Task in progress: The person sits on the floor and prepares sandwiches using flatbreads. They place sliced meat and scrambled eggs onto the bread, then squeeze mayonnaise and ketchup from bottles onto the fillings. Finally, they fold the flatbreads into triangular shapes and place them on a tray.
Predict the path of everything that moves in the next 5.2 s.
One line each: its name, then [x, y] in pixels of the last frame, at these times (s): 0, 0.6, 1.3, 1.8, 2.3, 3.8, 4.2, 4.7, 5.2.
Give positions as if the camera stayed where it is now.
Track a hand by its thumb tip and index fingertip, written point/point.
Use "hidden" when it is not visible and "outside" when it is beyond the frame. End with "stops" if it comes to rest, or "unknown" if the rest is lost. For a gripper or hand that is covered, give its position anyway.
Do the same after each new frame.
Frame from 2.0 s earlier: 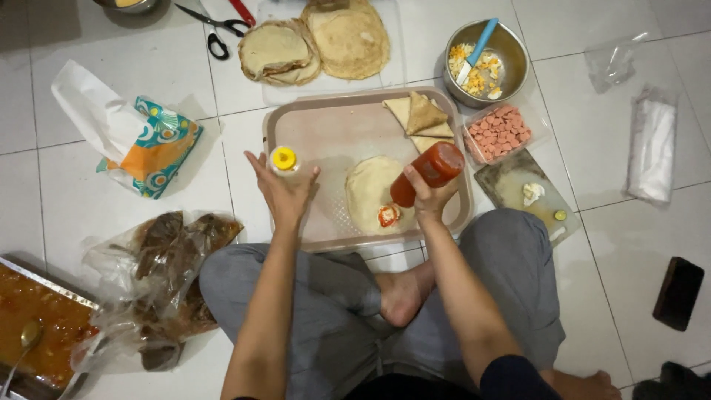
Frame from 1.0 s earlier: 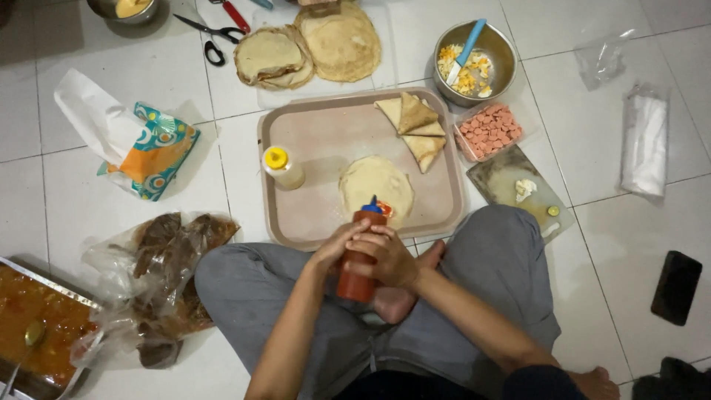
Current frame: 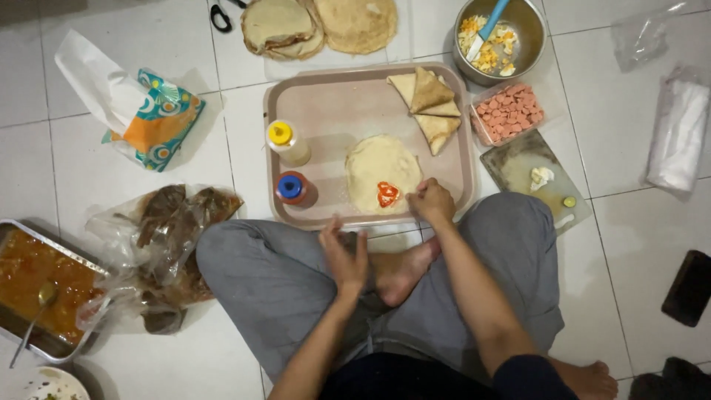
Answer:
red ketchup squeeze bottle with blue cap: [297, 190] [297, 190] [297, 190] [297, 190] [297, 190] [297, 190] [297, 190] [396, 192] [413, 160]
left hand: [358, 229]/[329, 217] [366, 194]/[357, 196] [368, 186]/[357, 179] [371, 190]/[350, 184] [380, 187]/[364, 175] [352, 195]/[315, 211] [321, 173]/[285, 186] [364, 171]/[404, 190] [315, 186]/[333, 192]
right hand: [409, 196]/[420, 192] [410, 187]/[416, 186] [414, 194]/[407, 184] [411, 188]/[405, 178] [408, 194]/[407, 182] [413, 184]/[420, 174] [416, 184]/[420, 171] [372, 212]/[390, 162] [397, 144]/[426, 134]

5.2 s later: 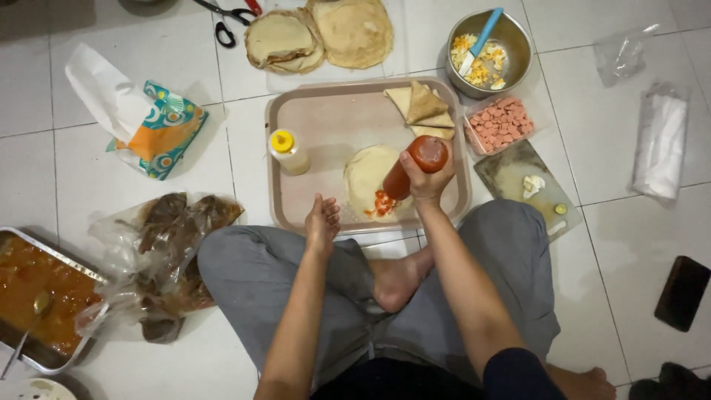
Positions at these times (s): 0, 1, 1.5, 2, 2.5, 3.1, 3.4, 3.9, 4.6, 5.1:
red ketchup squeeze bottle with blue cap: [416, 168] [347, 207] [292, 193] stops
left hand: [319, 194]/[336, 201] [360, 201]/[349, 190] [319, 193]/[277, 183] [362, 206]/[340, 201] [365, 198]/[356, 201] [381, 195]/[373, 188] [385, 204]/[373, 200] [390, 213]/[385, 212] [385, 212]/[385, 208] [395, 219]/[388, 207]
right hand: [401, 151]/[429, 142] [379, 220]/[373, 207] [413, 196]/[427, 180] [409, 198]/[414, 199] [406, 197]/[401, 191] [403, 205]/[398, 189] [405, 201]/[402, 192] [404, 206]/[404, 194] [403, 210]/[398, 195] [399, 203]/[391, 190]

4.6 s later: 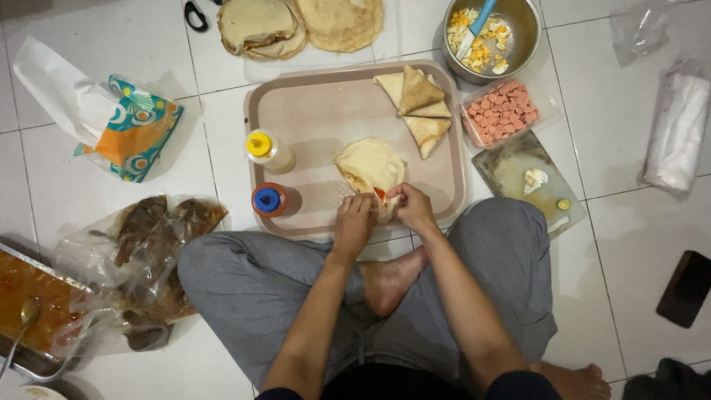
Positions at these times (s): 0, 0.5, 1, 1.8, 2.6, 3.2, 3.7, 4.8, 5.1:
left hand: [375, 212]/[375, 208] [384, 221]/[378, 208] [376, 212]/[371, 205] [375, 204]/[364, 191] [381, 204]/[365, 189] [379, 203]/[363, 185] [376, 207]/[365, 188] [368, 211]/[370, 200] [369, 209]/[370, 202]
right hand: [394, 209]/[389, 193] [389, 203]/[380, 189] [391, 204]/[378, 178] [381, 202]/[383, 194] [386, 187]/[388, 182] [391, 191]/[396, 188] [382, 199]/[390, 193] [387, 201]/[386, 194] [386, 207]/[376, 191]

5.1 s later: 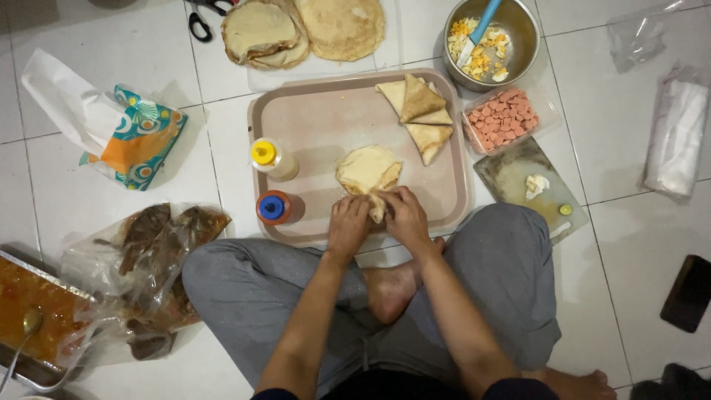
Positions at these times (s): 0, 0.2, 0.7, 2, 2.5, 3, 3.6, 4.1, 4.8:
left hand: [369, 215]/[370, 207] [368, 215]/[368, 206] [373, 219]/[374, 218] [374, 223]/[363, 215] [367, 223]/[364, 200] [368, 214]/[375, 203] [372, 206]/[378, 201] [374, 204]/[377, 195] [370, 170]/[366, 164]
right hand: [386, 213]/[376, 197] [385, 212]/[378, 194] [382, 216]/[386, 207] [382, 212]/[370, 209] [380, 208]/[390, 200] [394, 205]/[387, 192] [385, 205]/[378, 195] [382, 210]/[380, 193] [380, 180]/[381, 171]

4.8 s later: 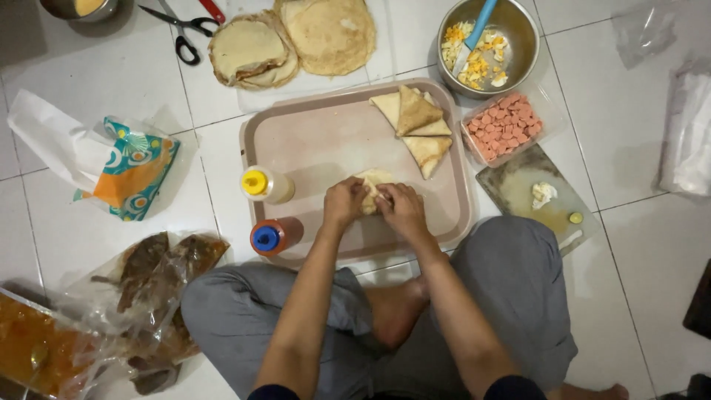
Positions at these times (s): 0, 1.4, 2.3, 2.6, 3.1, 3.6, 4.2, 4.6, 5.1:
flatbread with ketchup-topped filling: [372, 190] [370, 193] [375, 208] [370, 206] [371, 208] [368, 210] [369, 209] [371, 205] [369, 194]
left hand: [367, 188]/[363, 182] [368, 210]/[362, 198] [366, 212]/[362, 204] [371, 230]/[368, 218] [377, 234]/[377, 225] [376, 235]/[366, 221] [374, 249]/[381, 241] [377, 245]/[378, 239] [369, 201]/[363, 193]
right hand: [377, 199]/[378, 189] [374, 207]/[376, 189] [390, 219]/[395, 215] [392, 223]/[393, 217] [389, 225]/[387, 220] [388, 219]/[380, 197] [390, 213]/[379, 198] [395, 246]/[384, 225] [381, 206]/[379, 192]

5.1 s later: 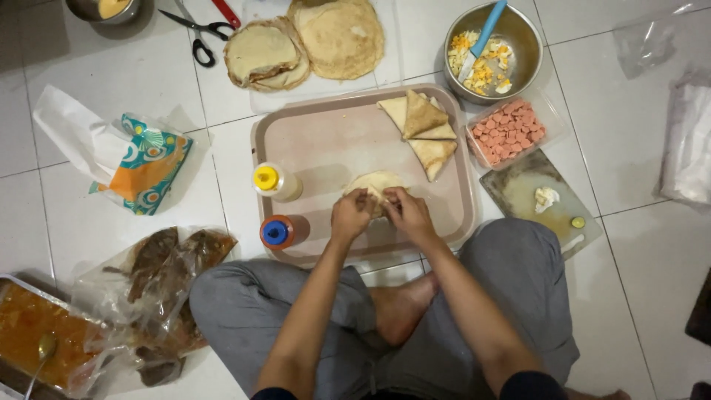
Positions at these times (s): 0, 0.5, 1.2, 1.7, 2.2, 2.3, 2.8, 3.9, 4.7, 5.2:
flatbread with ketchup-topped filling: [375, 193] [381, 192] [369, 195] [373, 197] [361, 195] [361, 194] [360, 194] [378, 192] [374, 196] [394, 192]
left hand: [375, 200]/[369, 193] [371, 194]/[364, 183] [360, 201]/[361, 193] [367, 189]/[372, 186] [349, 198]/[338, 189] [351, 203]/[337, 200] [357, 205]/[338, 196] [374, 215]/[372, 203] [373, 220]/[376, 215] [367, 189]/[357, 188]
right hand: [387, 204]/[385, 191] [392, 193]/[397, 178] [386, 218]/[380, 206] [385, 213]/[382, 206] [382, 206]/[371, 187] [382, 204]/[369, 185] [374, 191]/[365, 183] [378, 183]/[375, 173] [388, 237]/[368, 199] [395, 190]/[396, 183]

